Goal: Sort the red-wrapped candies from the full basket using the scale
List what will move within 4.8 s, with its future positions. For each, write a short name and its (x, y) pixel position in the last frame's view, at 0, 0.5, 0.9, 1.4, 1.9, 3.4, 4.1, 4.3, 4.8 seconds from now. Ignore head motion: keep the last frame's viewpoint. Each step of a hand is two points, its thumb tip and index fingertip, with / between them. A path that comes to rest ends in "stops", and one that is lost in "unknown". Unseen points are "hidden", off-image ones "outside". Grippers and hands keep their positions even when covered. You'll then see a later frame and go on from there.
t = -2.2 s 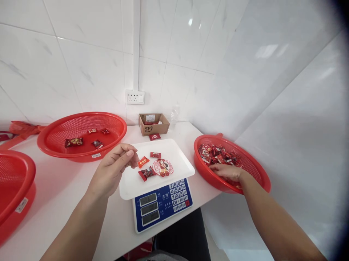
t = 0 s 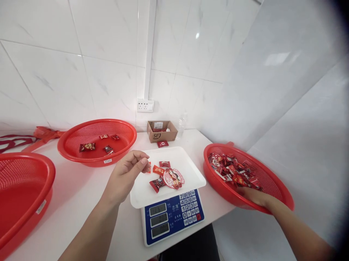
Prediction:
red candy with white round label: hidden hidden hidden (195, 172) (173, 178) (163, 172) (162, 166) hidden hidden
left hand: (146, 158)/(147, 160) (146, 158)/(147, 160) (147, 158)/(147, 160) (167, 172)/(170, 172) (169, 173)/(164, 185) (161, 184)/(161, 165) (171, 186)/(168, 167) (177, 194)/(176, 171) (178, 172)/(171, 161)

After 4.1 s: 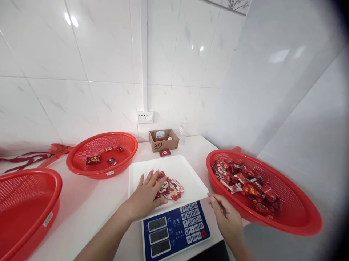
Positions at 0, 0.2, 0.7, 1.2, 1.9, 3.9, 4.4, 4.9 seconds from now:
red candy with white round label: (161, 176) hidden hidden hidden hidden (154, 176) stops
large red plastic basket: (25, 210) (25, 210) (25, 210) (25, 210) (25, 210) (25, 210) (35, 229) (46, 248)
left hand: (169, 198)/(167, 177) (175, 206)/(175, 181) (178, 182)/(171, 171) (174, 191)/(178, 173) (174, 183)/(166, 170) unknown
right hand: (211, 197)/(207, 195) (215, 210)/(211, 209) (212, 212)/(207, 211) (213, 212)/(207, 212) (211, 213)/(206, 212) (210, 212)/(205, 214) (208, 214)/(204, 214) (208, 214)/(204, 214)

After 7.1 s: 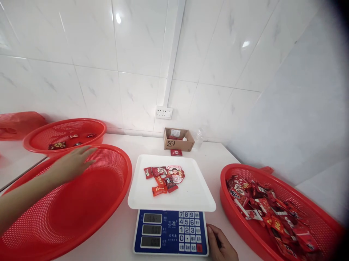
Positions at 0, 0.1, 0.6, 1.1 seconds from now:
left hand: (102, 160)/(105, 149) (118, 166)/(122, 155) (145, 171)/(157, 162) (139, 173)/(142, 169)

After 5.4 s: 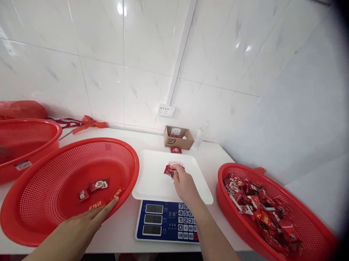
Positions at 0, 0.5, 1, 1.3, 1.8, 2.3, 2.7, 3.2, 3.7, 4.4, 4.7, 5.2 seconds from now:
round cartoon-printed candy packet: (177, 167) (177, 167) (172, 169) (171, 168) (136, 195) (140, 200) (142, 205) (142, 205) (142, 200) (141, 187) (146, 196) (144, 199)
dark red and black candy: (170, 170) (80, 193) stops
large red plastic basket: hidden (75, 187) (79, 174) stops
right hand: (175, 171)/(168, 168) (131, 183)/(129, 162) (172, 175)/(168, 166) (173, 165)/(170, 164) (146, 194)/(147, 200) (150, 202)/(146, 217) (154, 197)/(147, 217) (156, 199)/(148, 224) (156, 196)/(148, 209) (166, 201)/(154, 187) (180, 194)/(161, 185) (156, 202)/(149, 200)

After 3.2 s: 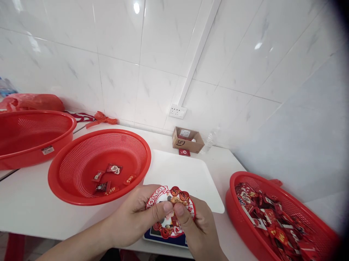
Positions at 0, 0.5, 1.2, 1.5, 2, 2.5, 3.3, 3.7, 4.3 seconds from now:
round cartoon-printed candy packet: (171, 211) (170, 206) (166, 190) (171, 200) (172, 204) (174, 209) (171, 208) (173, 210) (170, 203)
left hand: (174, 202)/(166, 217) (173, 200)/(166, 214) (167, 192)/(175, 190) (169, 202)/(171, 211) (173, 205)/(178, 211) (174, 207)/(181, 215) (175, 213)/(178, 222) (171, 203)/(178, 213) (171, 201)/(180, 202)
right hand: (175, 204)/(165, 227) (175, 200)/(164, 211) (182, 205)/(174, 190) (200, 201)/(176, 188) (177, 207)/(166, 203) (171, 208)/(161, 210) (176, 213)/(159, 208) (176, 211)/(160, 218) (180, 204)/(161, 201)

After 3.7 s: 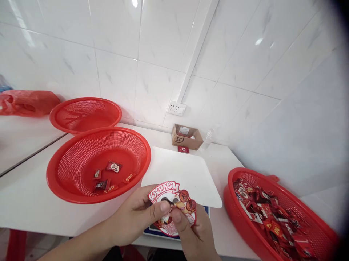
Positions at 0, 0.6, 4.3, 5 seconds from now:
round cartoon-printed candy packet: (172, 208) (169, 200) (116, 174) (116, 174)
left hand: (171, 201)/(177, 210) (170, 199)/(179, 200) (141, 206)/(147, 190) (141, 204)/(147, 191)
right hand: (175, 209)/(159, 215) (179, 202)/(160, 198) (250, 227)/(240, 209) (282, 202)/(275, 189)

